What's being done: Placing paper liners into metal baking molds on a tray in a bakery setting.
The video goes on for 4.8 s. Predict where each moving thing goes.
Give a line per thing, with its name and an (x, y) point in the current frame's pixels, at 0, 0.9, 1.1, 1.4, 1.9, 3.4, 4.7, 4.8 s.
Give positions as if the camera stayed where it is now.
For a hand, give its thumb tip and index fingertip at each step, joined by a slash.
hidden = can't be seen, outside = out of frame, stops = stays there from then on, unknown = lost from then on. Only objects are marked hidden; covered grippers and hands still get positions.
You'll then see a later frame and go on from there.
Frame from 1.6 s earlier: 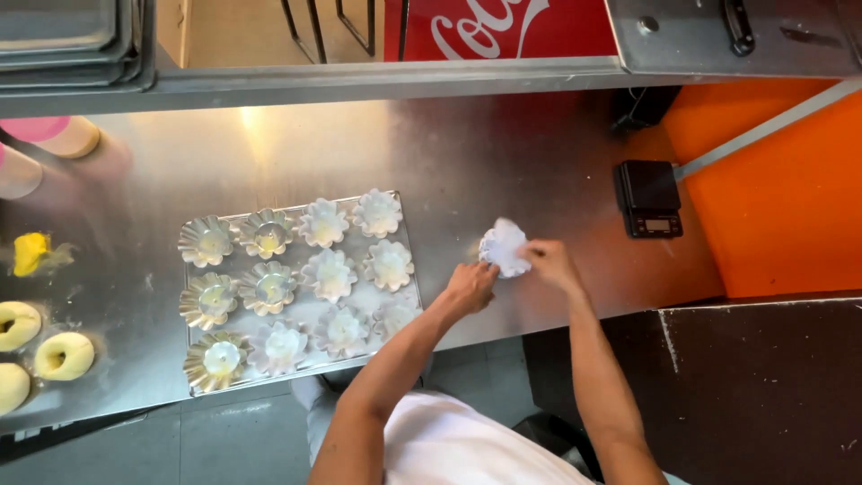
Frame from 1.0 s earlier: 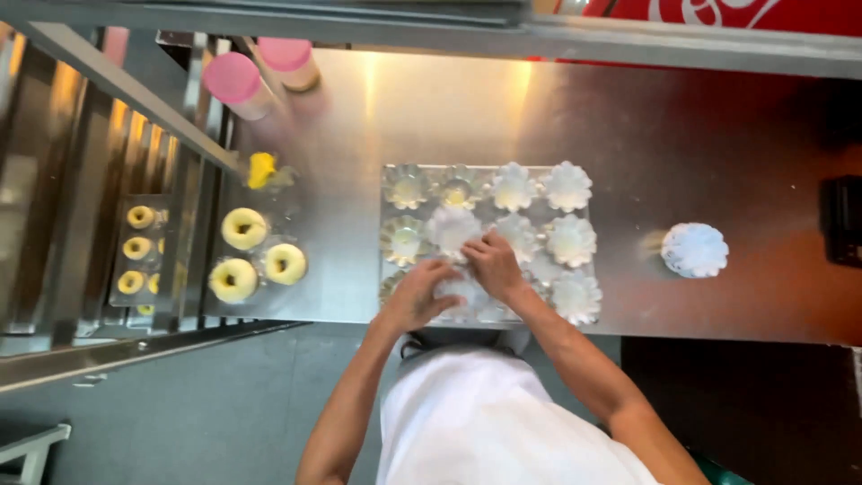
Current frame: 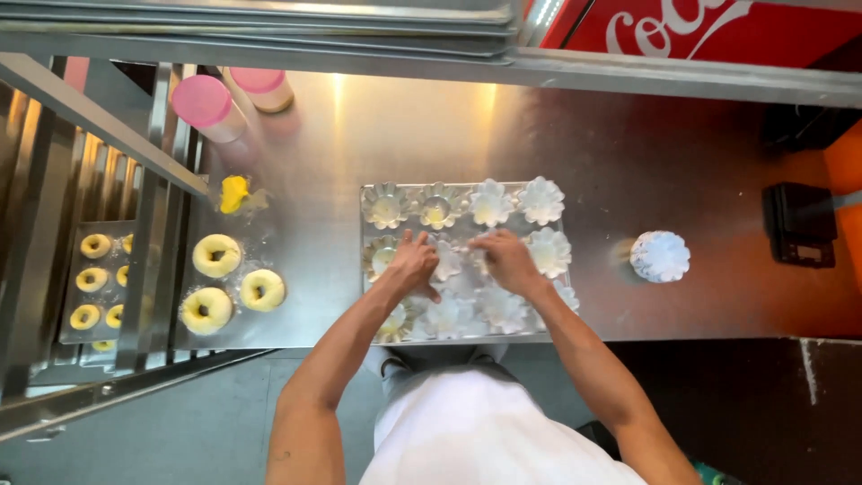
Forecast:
metal tray of fluted molds: (466, 263) (466, 263) (466, 263) (466, 263) (466, 263) (466, 263) (512, 312) (513, 310)
white paper liner: (443, 259) (447, 255) (445, 255) (441, 251) (503, 310) stops
white paper liner: hidden (668, 250) (668, 253) (627, 212) (427, 197) (491, 254) stops
left hand: (439, 302)/(430, 268) (435, 260)/(441, 255) (427, 258)/(431, 252) (444, 262)/(447, 261) (418, 243)/(420, 222) (335, 336)/(334, 321) (443, 412)/(430, 406) (446, 408)/(433, 405)
right hand: (491, 256)/(477, 251) (660, 278)/(658, 277) (669, 273)/(672, 268) (613, 222)/(615, 218) (440, 222)/(437, 222) (578, 237)/(570, 229) (669, 247)/(659, 241) (684, 248)/(675, 242)

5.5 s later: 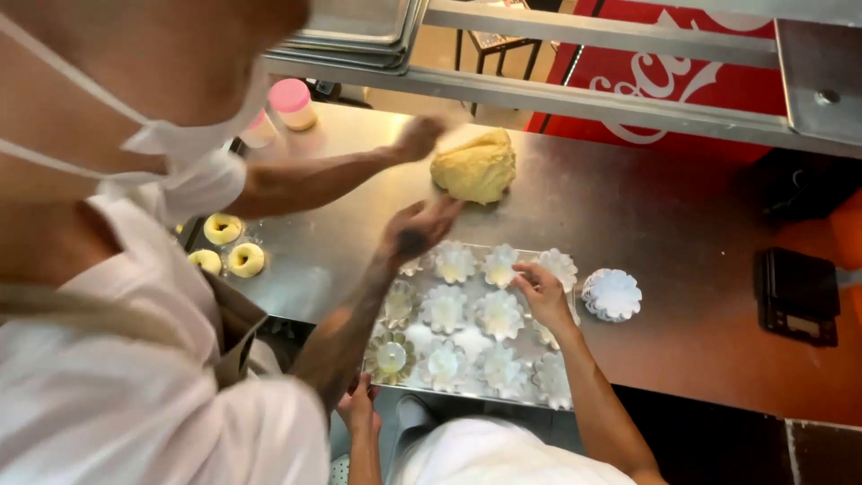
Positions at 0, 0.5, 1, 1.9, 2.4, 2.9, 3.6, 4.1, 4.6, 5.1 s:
metal tray of fluted molds: (471, 325) (448, 283) stops
lump of yellow dough: (474, 167) (474, 167) (471, 150) (476, 150) stops
left hand: (366, 375)/(357, 370) (402, 296)/(378, 283) (478, 204)/(474, 153) (495, 187)/(469, 148) (479, 167)/(461, 135) (338, 372)/(350, 376) (323, 324)/(321, 321) (424, 248)/(428, 238) (426, 223)/(435, 214) (559, 293)/(572, 284)
right hand: (516, 278)/(513, 270) (530, 213)/(537, 200) (478, 188)/(478, 150) (523, 146)/(529, 134) (532, 135)/(536, 120) unknown

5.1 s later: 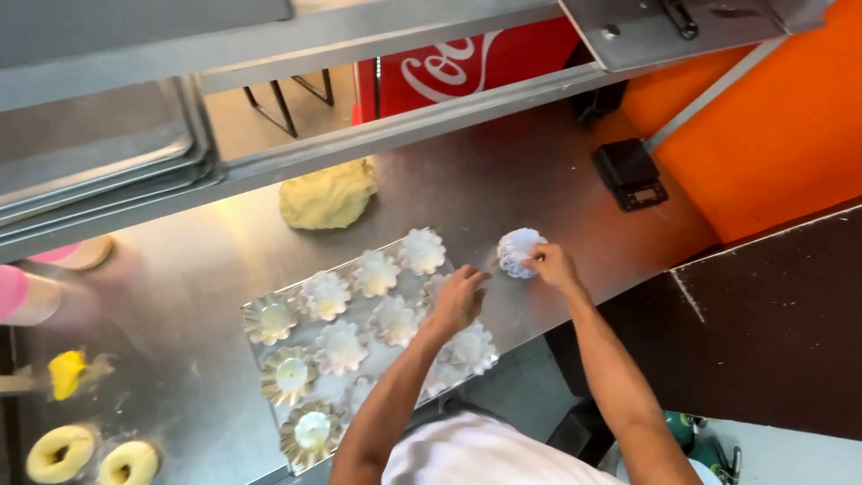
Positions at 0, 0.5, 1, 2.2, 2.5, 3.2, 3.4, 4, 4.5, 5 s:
white paper liner: (523, 251) (524, 249) (594, 213) (257, 314) stops
white paper liner: hidden hidden hidden hidden hidden (520, 252) (522, 251) (535, 243) (248, 391) (263, 379)
left hand: (480, 292)/(487, 277) (518, 270)/(526, 263) (513, 275)/(517, 267) (261, 371)/(245, 345) (265, 366)/(253, 342) (290, 326)/(272, 312) (378, 313)/(365, 299) (517, 312)/(518, 284) (271, 457)/(250, 423) (275, 443)/(256, 411)
right hand: (524, 266)/(527, 260) (522, 270)/(527, 265) (592, 210)/(596, 212) (270, 341)/(269, 338) (266, 327)/(261, 330) (527, 285)/(530, 268) (525, 277)/(525, 269) (526, 254)/(527, 253) (279, 399)/(276, 400) (293, 397)/(292, 398)

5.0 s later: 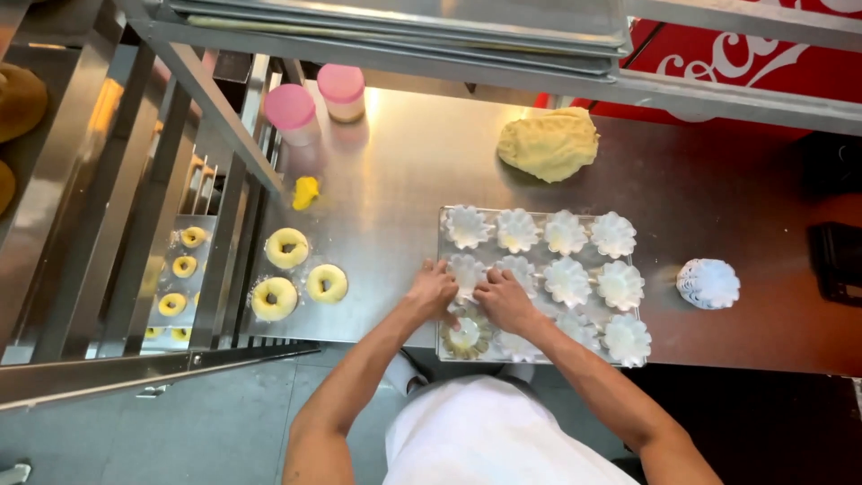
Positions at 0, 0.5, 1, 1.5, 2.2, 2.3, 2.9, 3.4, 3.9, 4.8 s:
metal tray of fluted molds: (541, 286) (541, 286) (541, 286) (541, 286) (541, 286) (541, 286) (541, 286) (541, 286) (541, 286) (611, 341)
white paper liner: (465, 275) (465, 281) (446, 260) (441, 257) (460, 272) stops
white paper liner: hidden hidden (678, 257) (673, 250) (456, 308) (463, 318) (473, 315) (444, 312) (465, 321) (465, 321)
left hand: (457, 329)/(446, 297) (468, 328)/(458, 298) (506, 307)/(475, 278) (500, 298)/(473, 285) (441, 324)/(438, 297) (455, 360)/(455, 324) (456, 393)/(442, 353) (473, 399)/(458, 352) (433, 302)/(431, 292) (571, 469)/(563, 439)
right hand: (481, 301)/(480, 302) (514, 288)/(499, 284) (701, 305)/(711, 288) (708, 295)/(710, 292) (476, 352)/(467, 350) (480, 357)/(472, 356) (480, 359)/(468, 358) (482, 347)/(474, 347) (621, 406)/(607, 390) (861, 463)/(844, 447)

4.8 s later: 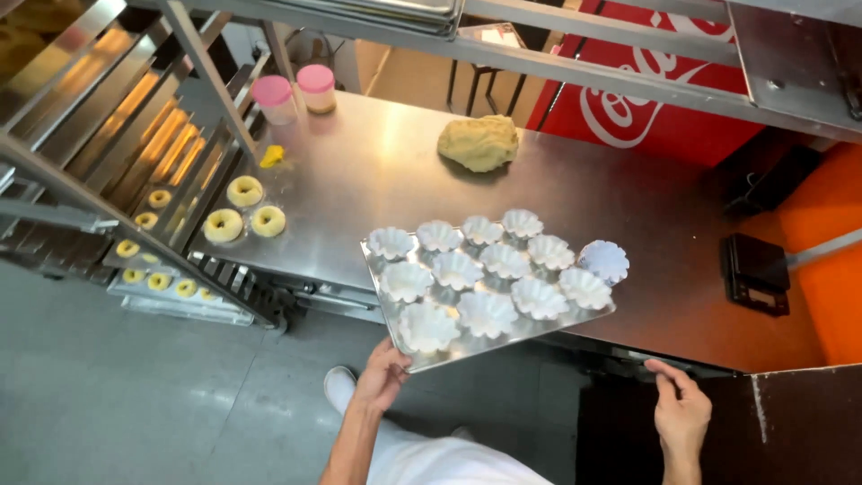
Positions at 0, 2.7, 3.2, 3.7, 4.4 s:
metal tray of fluted molds: hidden hidden (410, 297) (428, 250) (430, 242)
white paper liner: hidden (601, 255) (602, 261) (563, 250) (499, 280)
right hand: (661, 378)/(648, 364) (579, 275)/(593, 263) (594, 278)/(590, 279) (554, 268)/(546, 260) (496, 295)/(490, 293)

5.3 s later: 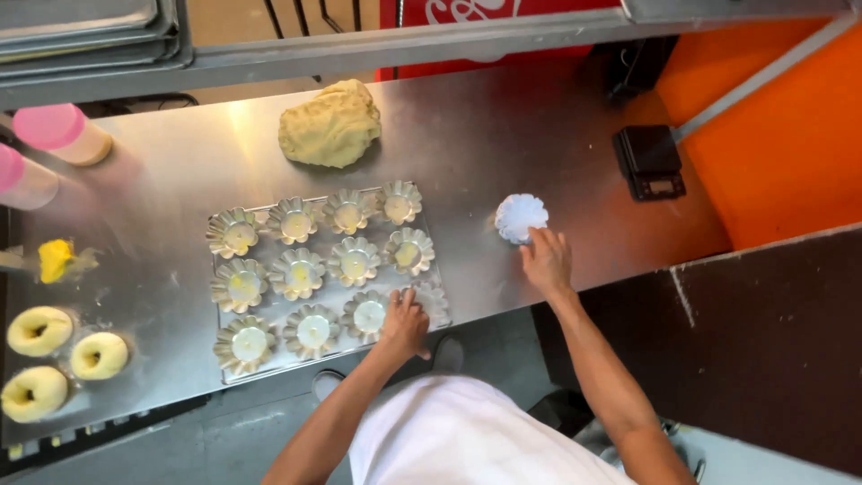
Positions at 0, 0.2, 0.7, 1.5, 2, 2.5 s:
white paper liner: (521, 216) (521, 216) (528, 208) (412, 244) (415, 246) (420, 250)
left hand: (431, 359)/(416, 323) (450, 349)/(430, 318) (425, 281)/(423, 256) (393, 294)/(397, 261) (420, 282)/(410, 254) (434, 267)/(424, 248)
right hand: (523, 249)/(527, 233) (517, 243)/(519, 232) (510, 237)/(508, 232) (420, 266)/(410, 266) (515, 242)/(516, 226) (524, 239)/(523, 236)

